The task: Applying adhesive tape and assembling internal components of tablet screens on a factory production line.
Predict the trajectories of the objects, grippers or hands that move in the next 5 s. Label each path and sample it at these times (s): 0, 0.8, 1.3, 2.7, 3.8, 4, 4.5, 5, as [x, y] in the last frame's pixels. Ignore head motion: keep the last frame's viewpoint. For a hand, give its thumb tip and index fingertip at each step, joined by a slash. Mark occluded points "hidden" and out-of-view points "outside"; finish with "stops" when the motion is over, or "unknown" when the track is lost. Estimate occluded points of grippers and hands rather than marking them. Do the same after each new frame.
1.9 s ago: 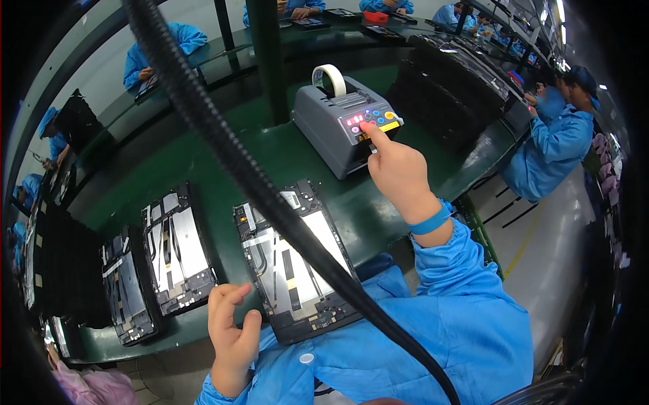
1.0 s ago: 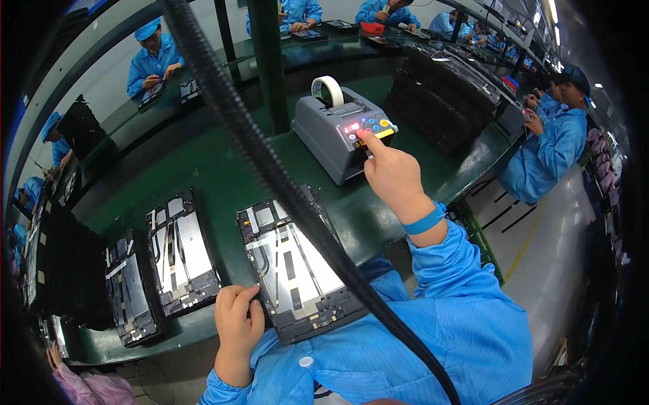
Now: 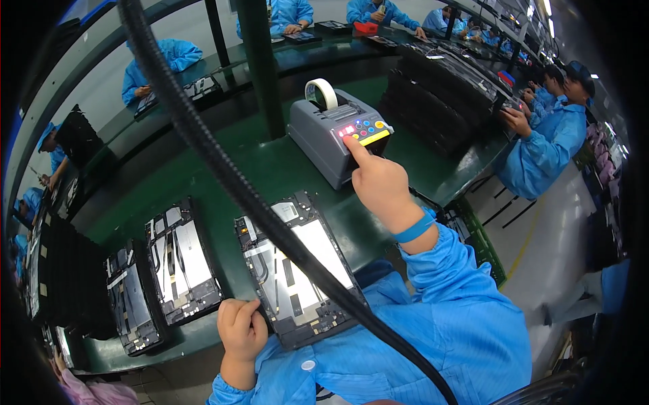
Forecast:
short white tape strip: hidden [366, 164] [390, 120] [380, 118] stops
short white tape strip: hidden [373, 162] [396, 115] [369, 102] [380, 110] [374, 111] stops
short white tape strip: hidden hidden [368, 161] [368, 161] [368, 161] [368, 161] [373, 157] [304, 297]
short white tape strip: hidden hidden [373, 159] [373, 159] [373, 159] [373, 159] [378, 154] [310, 289]
left hand: [253, 312]/[256, 305] [248, 313]/[250, 307] [251, 313]/[254, 308] [257, 316]/[260, 309] [259, 313]/[262, 306] [257, 314]/[259, 308] [257, 316]/[259, 308] [311, 303]/[309, 301]
right hand: [362, 169]/[348, 139] [373, 162]/[369, 174] [399, 127]/[400, 134] [372, 101]/[379, 112] [386, 91]/[393, 103] [406, 136]/[405, 138] [377, 161]/[373, 166] [319, 300]/[317, 296]

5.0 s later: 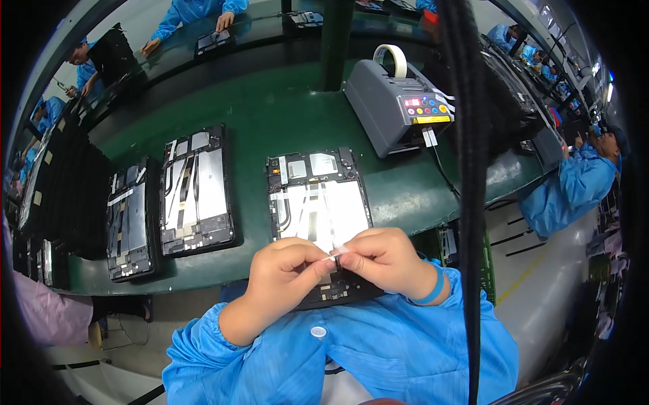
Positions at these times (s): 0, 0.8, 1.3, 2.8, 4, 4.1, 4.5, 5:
short white tape strip: [331, 256] [343, 141] [323, 150] [301, 157] [295, 146] [300, 143] [304, 147] [314, 151]
short white tape strip: [340, 250] [353, 138] [332, 141] [303, 141] [300, 135] [308, 131] [311, 136] [324, 142]
left hand: [330, 265]/[328, 262] [338, 186]/[334, 172] [319, 196]/[311, 182] [309, 190]/[318, 177] [313, 179]/[307, 177] [313, 180]/[308, 178] [312, 182]/[307, 179] [312, 182]/[311, 173]
right hand: [341, 264]/[338, 260] [355, 175]/[351, 149] [340, 170]/[331, 155] [317, 173]/[306, 157] [318, 177]/[301, 150] [323, 176]/[306, 148] [330, 182]/[311, 153] [332, 186]/[316, 159]

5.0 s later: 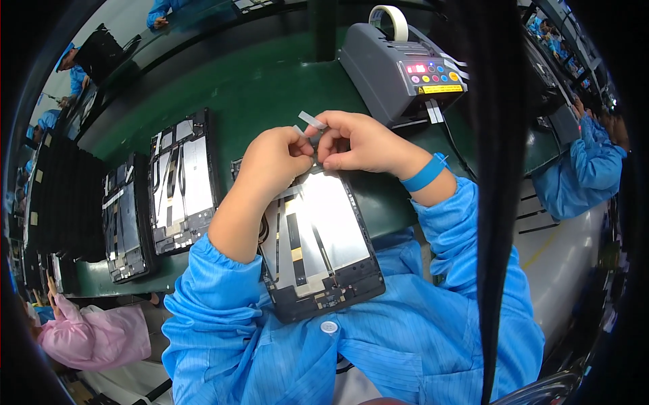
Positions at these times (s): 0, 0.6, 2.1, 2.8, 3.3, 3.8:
short white tape strip: [300, 132] [299, 130] [302, 113] [305, 103] [291, 108] [293, 114]
short white tape strip: [311, 120] [306, 112] [310, 107] [318, 99] [295, 101] [297, 104]
left hand: [306, 165]/[304, 154] [304, 164]/[302, 157] [312, 176]/[316, 163] [309, 172]/[313, 158] stops
right hand: [327, 169]/[307, 139] [323, 161]/[307, 131] [324, 170]/[313, 120] [329, 161]/[315, 109] [324, 162]/[304, 108] [329, 162]/[307, 115]

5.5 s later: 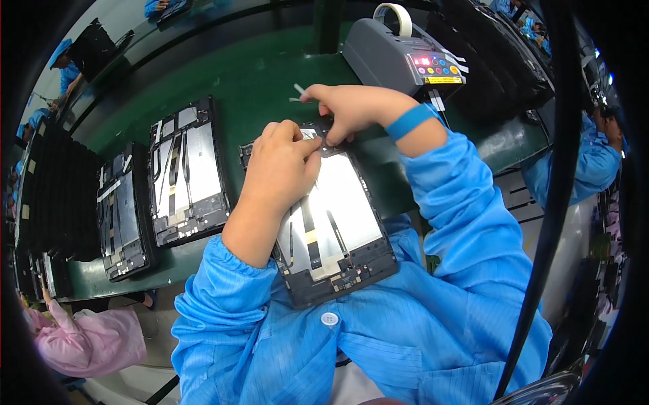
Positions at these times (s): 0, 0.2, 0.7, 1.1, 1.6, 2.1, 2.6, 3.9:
short white tape strip: [295, 99] [307, 92] [332, 124] [331, 99] [315, 103] [318, 103] [322, 98] [328, 143]
short white tape strip: [300, 90] [320, 86] [343, 107] [344, 90] [324, 93] [328, 95] [333, 92] [332, 108]
left hand: [313, 156]/[315, 146] [313, 155]/[317, 144] [303, 147]/[312, 129] [321, 132]/[319, 127] [320, 147]/[318, 144] [311, 142]/[306, 136] [321, 172]/[321, 141] [318, 151]/[316, 143]
right hand: [335, 144]/[309, 104] [335, 145]/[315, 99] [342, 127]/[339, 121] [336, 122]/[336, 105] [328, 141]/[319, 108] [324, 140]/[321, 109] [325, 138]/[324, 109] [330, 138]/[337, 124]

